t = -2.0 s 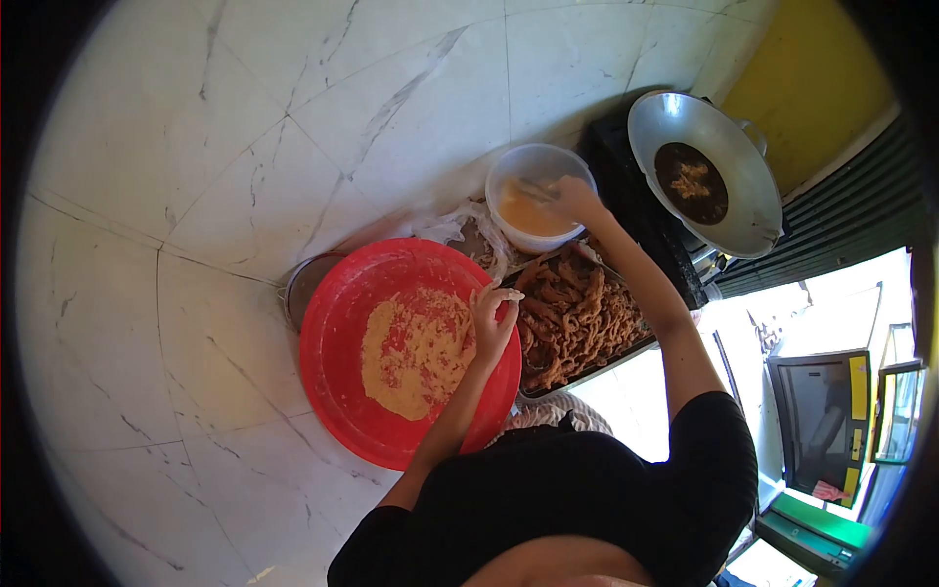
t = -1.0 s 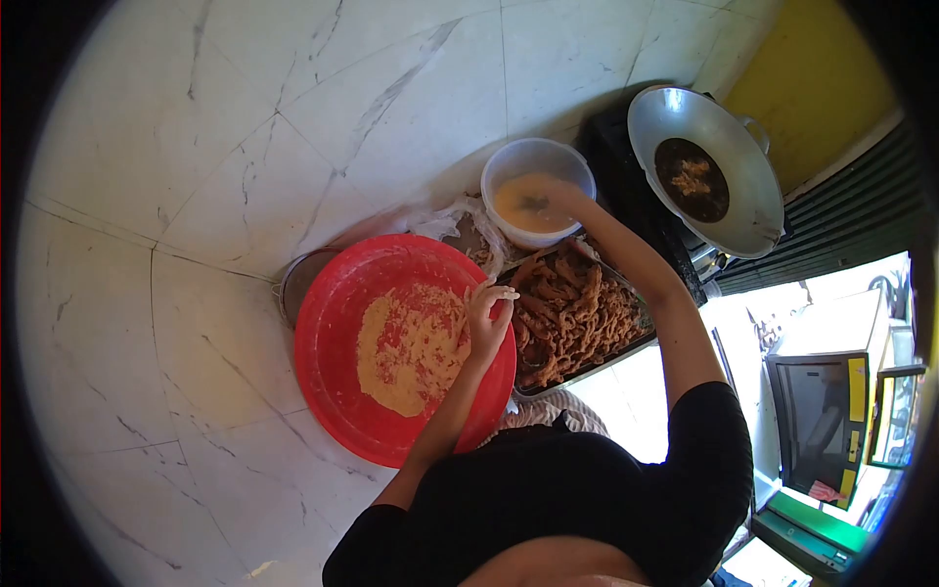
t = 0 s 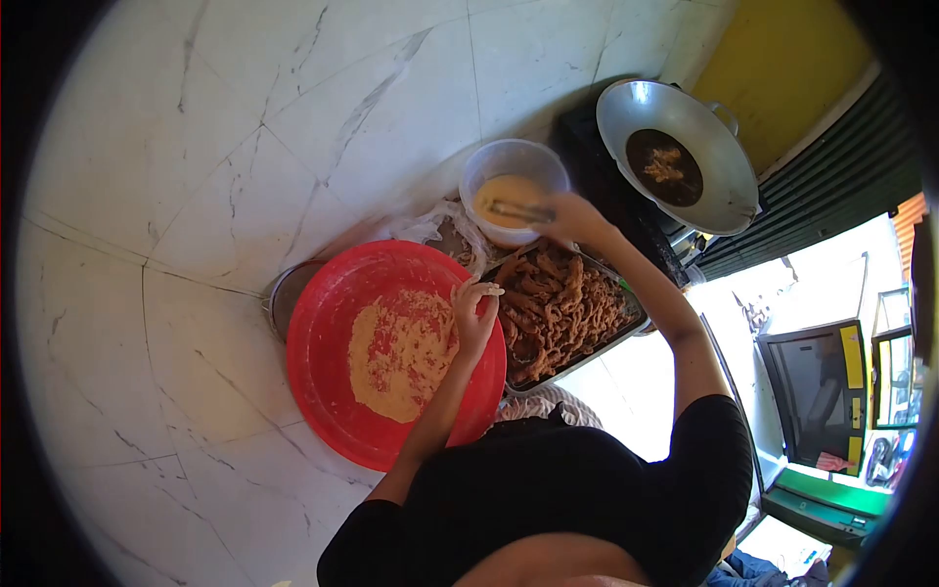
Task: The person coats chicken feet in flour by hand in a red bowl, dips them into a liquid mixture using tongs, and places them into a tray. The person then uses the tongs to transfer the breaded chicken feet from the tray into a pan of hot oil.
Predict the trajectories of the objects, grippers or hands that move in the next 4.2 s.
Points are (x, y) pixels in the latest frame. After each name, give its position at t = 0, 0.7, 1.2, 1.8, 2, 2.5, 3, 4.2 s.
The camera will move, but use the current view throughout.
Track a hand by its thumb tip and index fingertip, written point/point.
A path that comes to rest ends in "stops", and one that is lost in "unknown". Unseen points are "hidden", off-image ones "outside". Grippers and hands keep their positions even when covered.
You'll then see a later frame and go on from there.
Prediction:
metal tongs: (524, 213) (520, 195) (409, 346) (417, 345) (438, 335) (434, 323) (399, 326) (521, 174)
coated chicken foot: (485, 177) (485, 177) (384, 344) (374, 404) stops
coated chicken foot: hidden hidden hidden hidden hidden (433, 330) (374, 330) (482, 178)
left hand: (496, 296)/(498, 291) (465, 329)/(462, 316) (336, 433)/(323, 424) (357, 434)/(350, 427) stops
right hand: (535, 229)/(538, 211) (527, 219)/(536, 199) (425, 356)/(421, 339) (444, 348)/(434, 320) (463, 335)/(448, 311) (457, 320)/(438, 310) (425, 344)/(411, 325) (544, 188)/(537, 167)

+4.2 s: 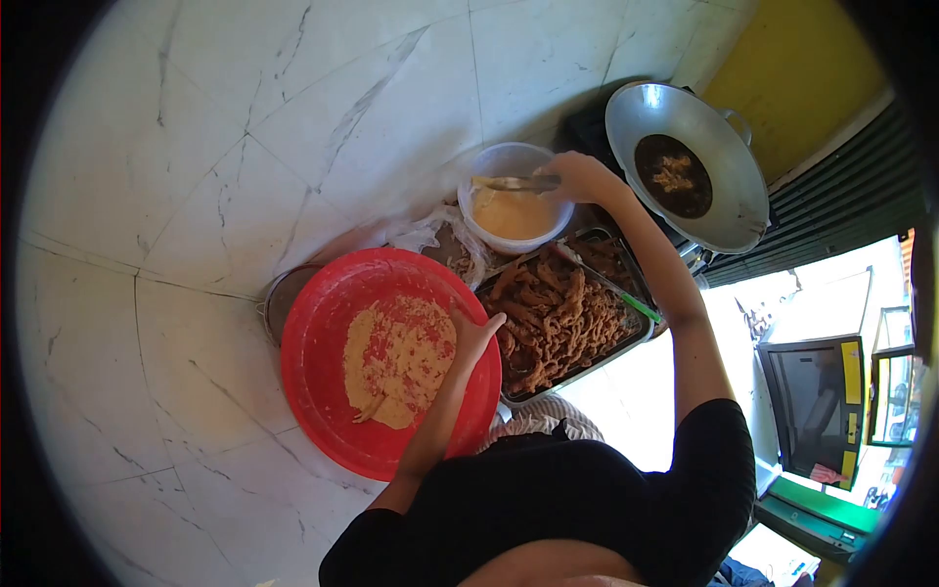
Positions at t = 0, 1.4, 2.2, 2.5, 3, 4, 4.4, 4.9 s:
metal tongs: (524, 183) (531, 191) (396, 311) (370, 336) (503, 216) (505, 239) stops
coated chicken foot: (370, 408) (370, 408) (370, 408) (370, 408) (370, 408) (370, 408) (370, 408) (357, 425)
coated chicken foot: (483, 183) (485, 178) (353, 324) (361, 401) (361, 401) (361, 401) (361, 401) (352, 413)
right hand: (547, 199)/(541, 175) (549, 214)/(548, 189) (405, 336)/(393, 311) (383, 357)/(363, 330) (520, 259)/(517, 198) (438, 343)/(434, 336) (380, 408)/(369, 400) (376, 420)/(367, 410)

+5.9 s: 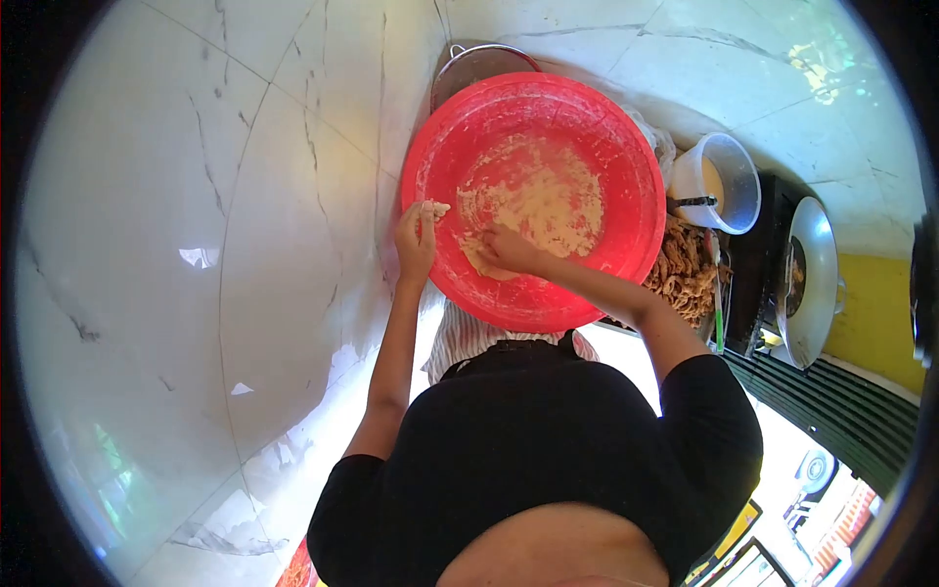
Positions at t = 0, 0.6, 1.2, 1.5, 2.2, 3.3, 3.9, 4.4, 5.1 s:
coated chicken foot: hidden hidden hidden hidden hidden hidden (490, 199) (499, 210) (516, 232)
left hand: (427, 205)/(440, 209) (435, 205)/(445, 205) (510, 221)/(494, 205) (487, 210)/(478, 198) (498, 249)/(492, 241) (462, 219)/(455, 203) stops
right hand: (482, 249)/(483, 242) (520, 253)/(512, 233) (510, 277)/(507, 267) (554, 203)/(550, 195) (515, 261)/(522, 257) (484, 268)/(492, 242) (495, 181)/(490, 188) (469, 211)/(473, 189) (511, 213)/(498, 215)

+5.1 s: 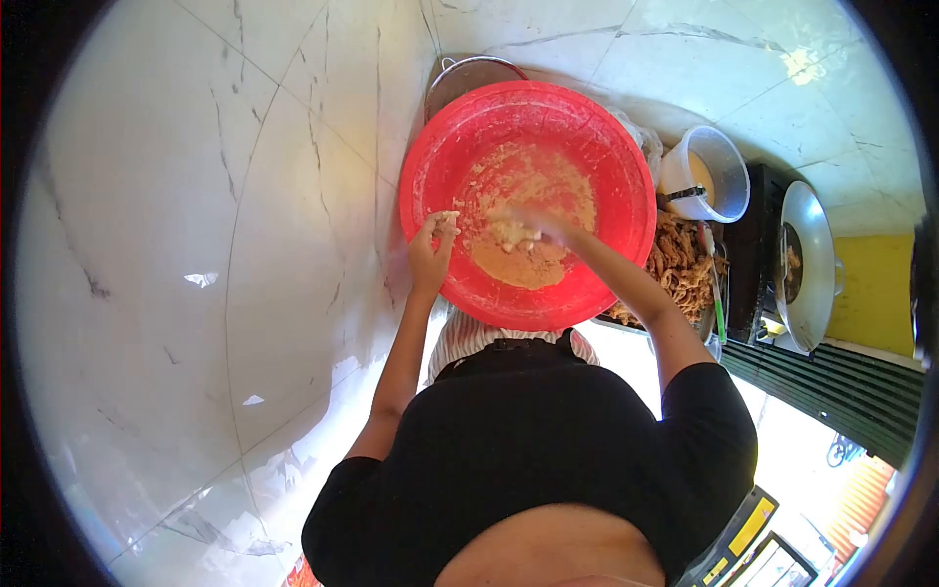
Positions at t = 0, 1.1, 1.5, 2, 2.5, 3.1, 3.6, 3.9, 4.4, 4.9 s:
coated chicken foot: (509, 232) hidden hidden hidden hidden (485, 173) hidden hidden hidden hidden
left hand: (452, 223)/(452, 214) (452, 222)/(456, 218) (451, 222)/(456, 219) (449, 222)/(456, 220) (438, 221)/(450, 223) (439, 222)/(449, 221) (438, 221)/(451, 223) (444, 218)/(457, 221) (502, 235)/(495, 227) (499, 252)/(489, 247)
right hand: (504, 215)/(493, 219) (512, 299)/(509, 283) (540, 226)/(537, 212) (525, 258)/(536, 231) (466, 256)/(465, 253) (496, 172)/(499, 162) (504, 283)/(498, 266) (511, 290)/(518, 283) (524, 220)/(518, 209) (525, 171)/(521, 173)

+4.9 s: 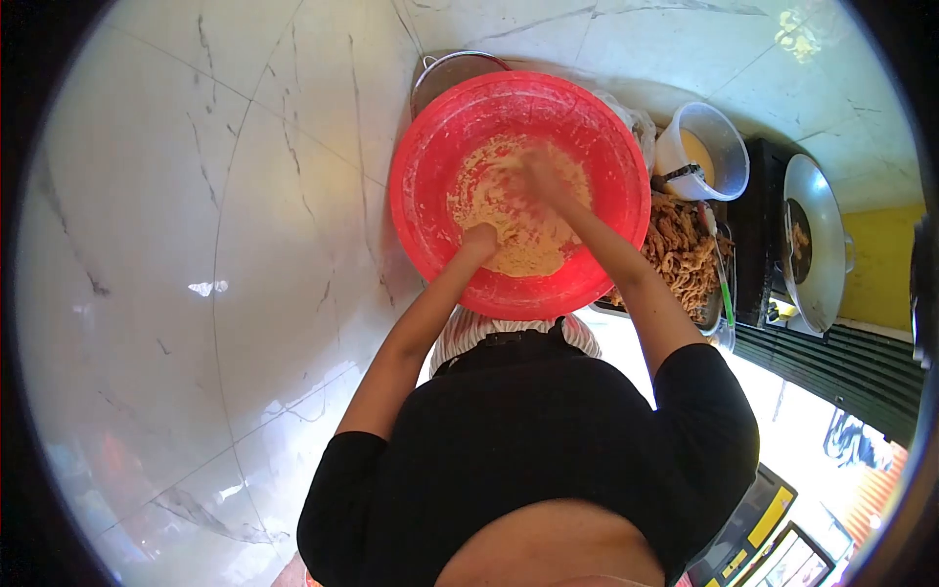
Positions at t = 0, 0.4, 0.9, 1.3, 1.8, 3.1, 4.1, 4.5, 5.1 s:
coated chicken foot: hidden (462, 211) (473, 212) (466, 199) (439, 192) (447, 190) (488, 197) stops
left hand: (496, 244)/(486, 240) (460, 228)/(459, 232) (473, 233)/(461, 220) (469, 224)/(460, 218) (443, 212)/(438, 211) (457, 212)/(442, 200) (471, 215)/(469, 203) (492, 232)/(489, 224) (542, 250)/(531, 239)
right hand: (515, 161)/(512, 164) (488, 193)/(484, 197) (556, 231)/(555, 228) (492, 273)/(496, 259) (476, 237)/(479, 242) (494, 243)/(488, 227) (608, 209)/(604, 195) stops

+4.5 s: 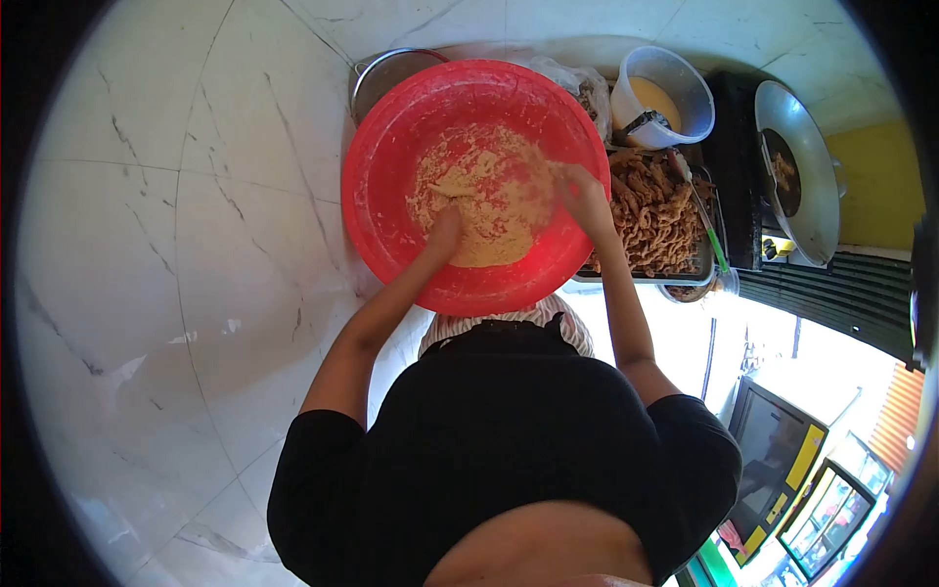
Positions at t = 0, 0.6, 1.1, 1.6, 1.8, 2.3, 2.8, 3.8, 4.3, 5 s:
left hand: (460, 225)/(456, 217) (513, 232)/(502, 223) (527, 259)/(518, 249) (485, 240)/(474, 220) (487, 239)/(476, 221) (527, 191)/(518, 194) (539, 164)/(540, 165) (504, 247)/(495, 246) (513, 267)/(503, 264) (387, 218)/(380, 204)
right hand: (562, 183)/(560, 169) (561, 183)/(560, 168) (558, 182)/(559, 168) (558, 184)/(559, 171) (559, 184)/(560, 172) (565, 178)/(565, 167) (568, 175)/(563, 161) (557, 182)/(553, 165) (519, 189)/(514, 177) (443, 151)/(438, 157)

